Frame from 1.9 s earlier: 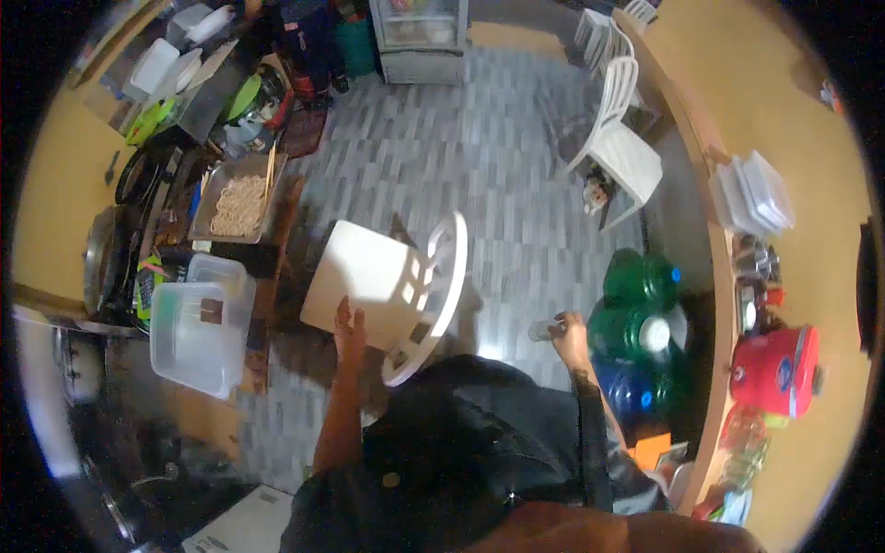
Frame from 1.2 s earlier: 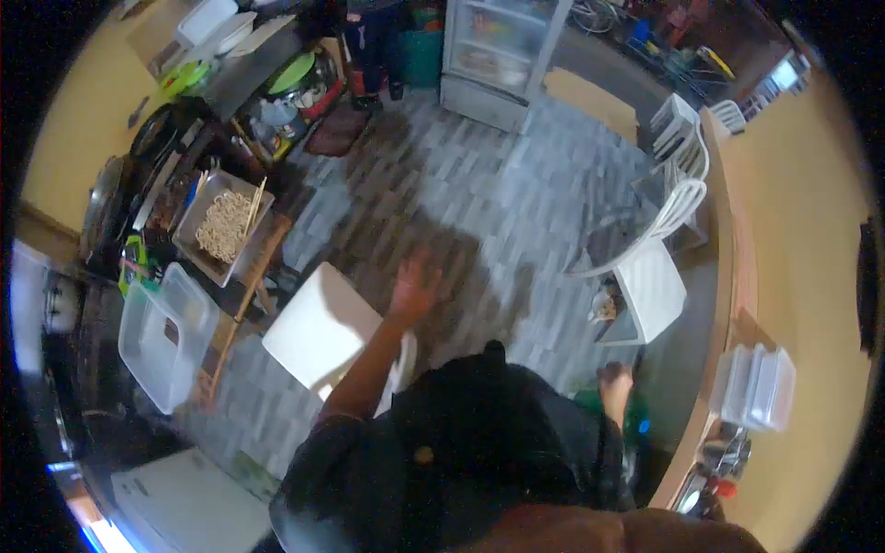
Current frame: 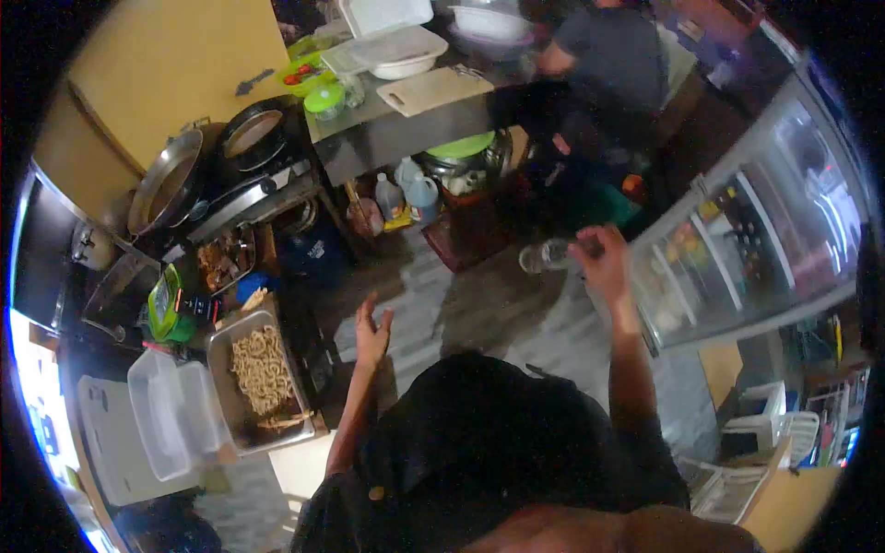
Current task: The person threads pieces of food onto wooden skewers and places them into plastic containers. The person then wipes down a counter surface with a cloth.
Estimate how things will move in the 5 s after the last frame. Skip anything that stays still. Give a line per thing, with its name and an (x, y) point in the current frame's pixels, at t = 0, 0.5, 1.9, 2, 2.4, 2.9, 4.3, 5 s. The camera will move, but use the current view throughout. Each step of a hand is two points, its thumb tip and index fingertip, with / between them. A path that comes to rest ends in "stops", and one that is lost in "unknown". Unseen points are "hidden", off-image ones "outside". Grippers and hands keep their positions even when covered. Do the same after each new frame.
small clear glass bottle: (553, 254) (455, 22) hidden hidden hidden hidden hidden hidden
wooden skewer: hidden hidden hidden hidden hidden hidden (230, 237) (216, 260)
left hand: (388, 308)/(375, 291) (322, 203)/(312, 199) (296, 214)/(278, 223) (286, 225)/(269, 233) (241, 258)/(228, 261) (205, 273)/(195, 275) (236, 291)/(227, 301) (219, 352)/(222, 354)
right hand: (575, 243)/(584, 234) (469, 9)/(474, 3) (425, 1)/outside outside (282, 174)/(280, 174) (262, 249)/(261, 249) (256, 209)/(254, 212) (230, 309)/(215, 310)

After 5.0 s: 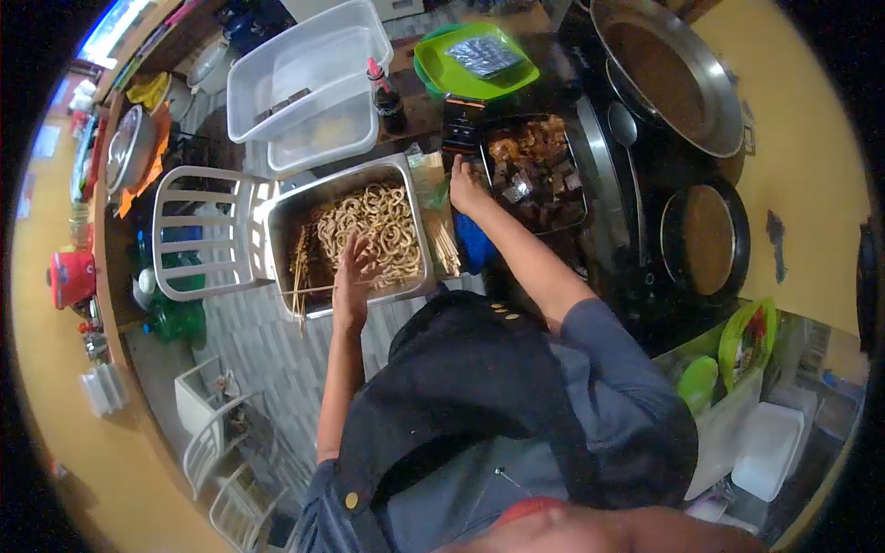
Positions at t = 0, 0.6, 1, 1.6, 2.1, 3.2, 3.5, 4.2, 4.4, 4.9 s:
wooden skewer: (518, 198) (486, 177) (520, 203) (602, 233) (619, 233) (623, 237) (619, 233) (589, 219) (579, 221) (571, 220)
dark brown food cube: hidden hidden hidden hidden hidden hidden (581, 179) (551, 165) (540, 169) (540, 168)
left hand: (342, 255)/(354, 233) (357, 251)/(365, 228) (516, 224)/(509, 185) (539, 192)/(541, 180) (551, 191)/(553, 170) (577, 187)/(582, 176) (573, 189)/(580, 181) (549, 154)/(546, 146) (537, 157)/(534, 147) (548, 163)/(539, 149)
right hand: (458, 183)/(461, 154) (452, 211)/(441, 190) (541, 250)/(532, 240) (612, 276)/(606, 268) (624, 272)/(618, 264) (627, 281)/(622, 272) (623, 280)/(619, 271) (611, 272)/(609, 247) (602, 273)/(599, 249) (591, 274)/(589, 251)

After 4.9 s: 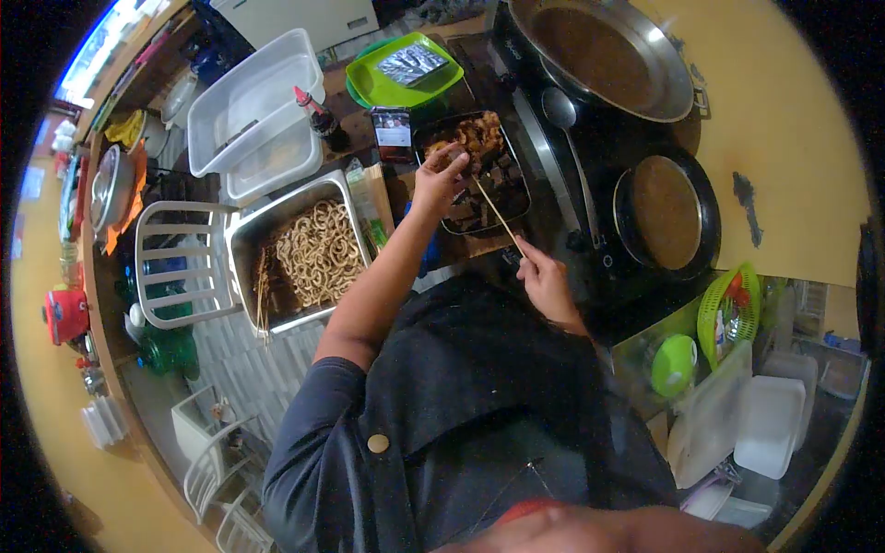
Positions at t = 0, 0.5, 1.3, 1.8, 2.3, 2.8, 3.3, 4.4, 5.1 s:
wooden skewer: (495, 209) (494, 215) (483, 215) (487, 215) (485, 211) (486, 209) (472, 172) (527, 184) (530, 189)
dark brown food cube: (460, 163) (466, 171) (450, 168) (458, 167) (462, 171) (453, 158) (473, 179) (533, 198) (537, 205)
left hand: (466, 156)/(459, 144) (472, 169)/(467, 158) (449, 157)/(446, 148) (455, 159)/(454, 152) (463, 166)/(460, 161) (453, 143)/(455, 145) (474, 163)/(476, 166) (500, 193)/(502, 177) (491, 169)/(491, 150)
right hand: (524, 261)/(519, 237) (517, 256)/(510, 235) (512, 259)/(503, 242) (512, 260)/(504, 245) (509, 254)/(500, 239) (512, 256)/(506, 249) (500, 223)/(493, 219) (544, 243)/(538, 237) (552, 250)/(546, 244)

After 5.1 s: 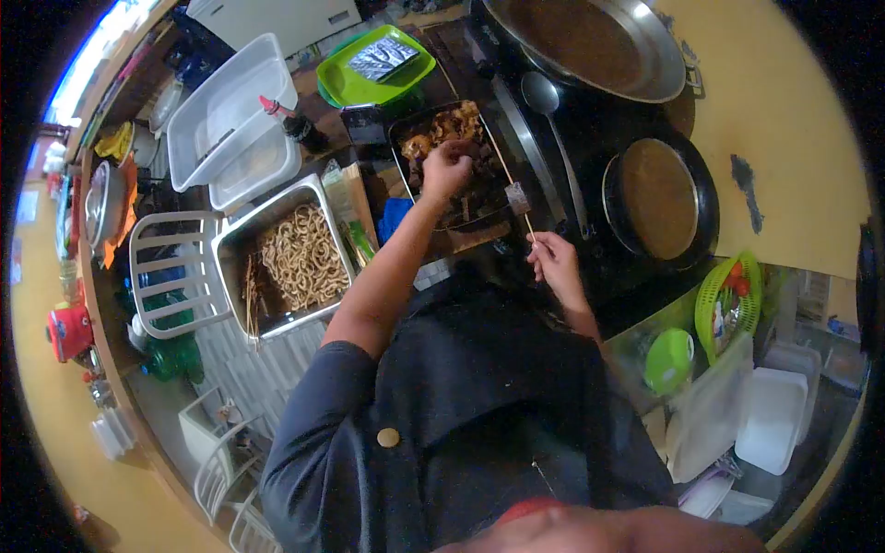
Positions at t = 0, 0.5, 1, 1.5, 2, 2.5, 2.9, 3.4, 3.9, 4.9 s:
wooden skewer: (509, 181) (477, 206) (512, 204) (512, 204) (490, 207) (484, 208) (484, 210) (480, 203) (476, 183) (489, 165)
dark brown food cube: (517, 198) (489, 223) (521, 222) (521, 225) (501, 227) (495, 228) (492, 225) (488, 218) (485, 196) (499, 181)
dark brown food cube: hidden hidden hidden hidden (452, 149) (448, 154) (452, 157) (454, 163) (459, 157) (489, 161)
left hand: (467, 162)/(467, 143) (433, 149)/(429, 138) (440, 174)/(442, 155) (463, 157)/(471, 133) (449, 146)/(445, 133) (444, 150)/(440, 137) (453, 155)/(451, 140) (455, 154)/(450, 144) (447, 139)/(450, 141) (439, 156)/(433, 143)
right hand: (534, 244)/(528, 238) (517, 266)/(510, 260) (539, 267)/(533, 262) (540, 269)/(534, 264) (527, 270)/(519, 264) (520, 272)/(513, 266) (517, 269)/(510, 264) (510, 260)/(504, 256) (505, 239)/(498, 236) (515, 223)/(508, 222)

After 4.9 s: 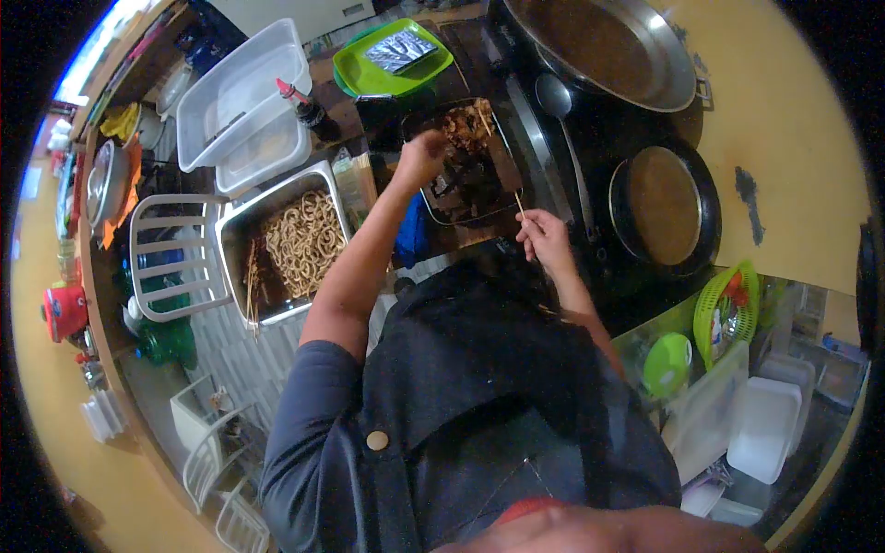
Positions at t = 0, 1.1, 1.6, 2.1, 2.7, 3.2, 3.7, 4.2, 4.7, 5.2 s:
wooden skewer: (502, 162) (493, 190) (516, 188) (516, 191) (516, 196) (492, 204) (481, 208) (475, 208) (476, 204) (476, 200)
dark brown food cube: (510, 178) (504, 207) (523, 202) (523, 205) (524, 210) (504, 221) (494, 225) (490, 225) (490, 220) (488, 216)
dark brown food cube: (502, 158) (489, 179) (512, 175) (513, 179) (513, 183) (488, 194) (476, 198) (470, 200) (472, 194) (472, 191)
dark brown food cube: hidden hidden hidden hidden (419, 163) (423, 161) (440, 157) (440, 157) (442, 153) (446, 152)
left hand: (452, 150)/(446, 138) (443, 140)/(446, 134) (445, 153)/(451, 142) (455, 155)/(461, 143) (423, 175)/(421, 158) (429, 158)/(428, 152) (435, 148)/(434, 138) (433, 146)/(434, 139) (435, 143)/(434, 133) (446, 149)/(443, 140)
right hand: (524, 221)/(517, 219) (525, 248)/(517, 245) (539, 247)/(531, 243) unknown

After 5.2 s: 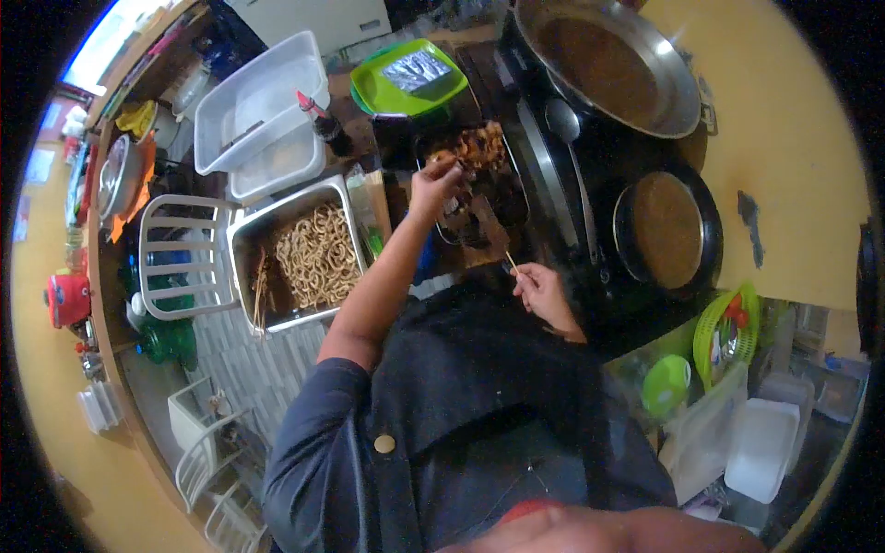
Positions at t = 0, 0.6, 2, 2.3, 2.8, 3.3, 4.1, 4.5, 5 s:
dark brown food cube: (481, 212) (484, 209) (479, 203) (482, 200) (477, 195) (476, 198) (477, 193) (472, 193) (466, 200)
left hand: (458, 170)/(455, 161) (467, 169)/(463, 160) (463, 169)/(462, 161) (468, 172)/(465, 164) (485, 197)/(479, 187) (466, 179)/(472, 178) (487, 209)/(486, 198) (481, 199)/(479, 190) (440, 161)/(448, 160)

